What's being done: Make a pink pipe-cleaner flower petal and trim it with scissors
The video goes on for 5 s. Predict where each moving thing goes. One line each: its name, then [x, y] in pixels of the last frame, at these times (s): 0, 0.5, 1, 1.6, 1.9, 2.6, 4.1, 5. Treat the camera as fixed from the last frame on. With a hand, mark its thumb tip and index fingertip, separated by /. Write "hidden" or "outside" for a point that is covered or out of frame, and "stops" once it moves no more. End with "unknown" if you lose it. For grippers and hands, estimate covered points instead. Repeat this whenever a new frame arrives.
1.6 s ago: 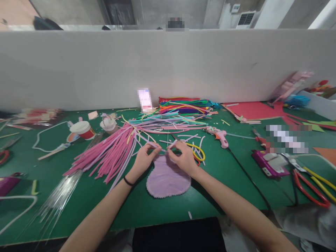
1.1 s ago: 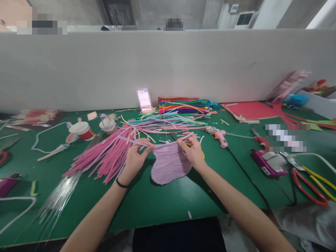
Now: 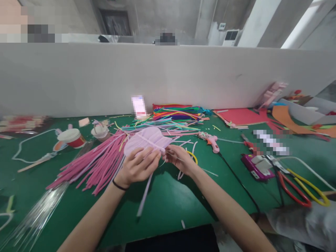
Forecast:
light pink pipe-cleaner petal: [148, 143] [155, 145] [166, 138] [154, 139] [156, 138] [151, 136] [146, 136] [149, 137]
left hand: [155, 161]/[161, 159] [155, 167]/[163, 166] [154, 153]/[160, 158] [163, 159]/[161, 155] [164, 159]/[162, 156] [158, 154]/[156, 154] [157, 151]/[155, 149] [159, 153]/[157, 152]
right hand: [169, 145]/[165, 150] [167, 156]/[164, 158] [167, 160]/[164, 156] [167, 154]/[167, 154] [167, 156]/[168, 154] [184, 136]/[177, 137] [173, 146]/[171, 136] [173, 141]/[171, 143]

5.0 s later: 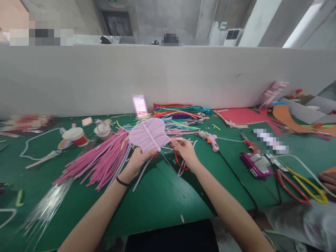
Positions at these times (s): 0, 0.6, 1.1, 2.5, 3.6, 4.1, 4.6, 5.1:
light pink pipe-cleaner petal: [150, 135] [150, 134] [149, 133] [146, 135] [149, 136] [138, 135] [133, 136] [122, 146]
left hand: [159, 150]/[157, 150] [159, 151]/[157, 153] [158, 152]/[156, 152] [159, 152]/[156, 145] [159, 152]/[160, 152] [151, 144]/[152, 144] [144, 140]/[146, 142] [141, 141]/[143, 149]
right hand: [173, 139]/[170, 141] [174, 139]/[174, 143] [174, 138]/[173, 142] [171, 142]/[171, 140] [170, 142]/[170, 146] [170, 142]/[166, 145] [146, 174]/[148, 175] [158, 160]/[155, 155]

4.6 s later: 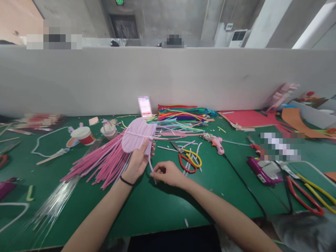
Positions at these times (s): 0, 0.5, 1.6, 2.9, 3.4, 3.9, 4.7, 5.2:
light pink pipe-cleaner petal: [139, 136] [128, 146] [140, 145] [138, 147] [132, 145] [135, 148] [146, 140] [143, 139]
left hand: [149, 141]/[151, 142] [146, 141]/[148, 149] [158, 151]/[155, 165] [159, 154]/[159, 158] [153, 147]/[155, 149] [159, 153]/[159, 158] [159, 150]/[155, 143] [155, 148]/[154, 145]
right hand: [150, 175]/[152, 176] [163, 161]/[160, 156] [165, 156]/[161, 157] [166, 153]/[165, 150] [176, 149]/[176, 151] [175, 141]/[170, 149] [164, 155]/[166, 155] [160, 161]/[161, 162]

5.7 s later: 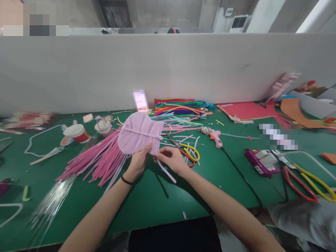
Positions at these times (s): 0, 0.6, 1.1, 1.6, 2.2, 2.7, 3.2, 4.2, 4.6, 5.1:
light pink pipe-cleaner petal: [140, 134] [138, 135] [144, 141] [144, 140] [144, 140] [171, 110] [145, 134] [146, 140] [135, 140] [135, 139]
scissors with red and yellow handles: [185, 152] [185, 152] [185, 152] [185, 152] [185, 152] [185, 152] [185, 152] [185, 152] [179, 151] [178, 144]
left hand: [152, 144]/[151, 143] [153, 143]/[150, 142] [156, 145]/[156, 145] [158, 146]/[157, 146] [159, 146]/[158, 149] [145, 137]/[144, 133] unknown
right hand: [155, 157]/[156, 157] [152, 159]/[154, 158] [158, 153]/[160, 152] [161, 153]/[158, 152] [161, 153]/[158, 154] [190, 126]/[192, 130] [176, 134]/[177, 137] [168, 144]/[169, 149] [178, 150]/[181, 145] [181, 147]/[185, 145]

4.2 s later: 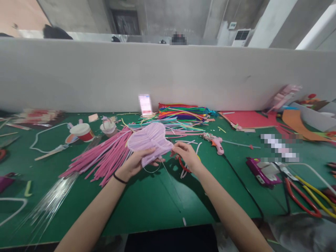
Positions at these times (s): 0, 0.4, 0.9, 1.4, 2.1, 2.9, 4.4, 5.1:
light pink pipe-cleaner petal: [150, 142] [139, 142] [139, 141] [136, 141] [133, 139] [134, 139] [131, 137] [138, 139]
scissors with red and yellow handles: [184, 160] [183, 155] [182, 148] [185, 145] [186, 151] [181, 138] [180, 150] [181, 148]
left hand: [157, 151]/[162, 151] [147, 147]/[151, 145] [147, 147]/[151, 145] [145, 146]/[149, 144] [142, 145]/[145, 145] [142, 146]/[146, 144] [139, 151]/[143, 136] [147, 155]/[152, 141]
right hand: [171, 147]/[172, 153] [180, 155]/[183, 150] [183, 152]/[187, 150] [184, 150]/[186, 149] [171, 158]/[178, 159] [181, 139]/[184, 137] [181, 152]/[182, 148] [179, 152]/[183, 148]

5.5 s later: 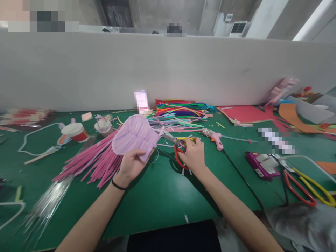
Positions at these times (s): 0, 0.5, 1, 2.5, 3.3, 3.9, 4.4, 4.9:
light pink pipe-cleaner petal: [135, 137] [136, 138] [136, 140] [113, 139] [122, 136] [124, 136] [127, 136] [130, 136]
scissors with red and yellow handles: [180, 145] [180, 144] [179, 145] [162, 165] [162, 162] stops
left hand: [145, 154]/[149, 138] [145, 152]/[149, 138] [144, 148]/[149, 138] [119, 138]/[123, 133] [127, 137]/[134, 132] [121, 136]/[134, 132] [122, 137]/[135, 131] [128, 136]/[141, 133]
right hand: [177, 148]/[182, 145] [178, 147]/[182, 143] [180, 147]/[183, 145] [156, 174]/[165, 164] [156, 170]/[165, 161] [157, 171]/[162, 160] [159, 169]/[164, 158] [159, 168]/[165, 160]

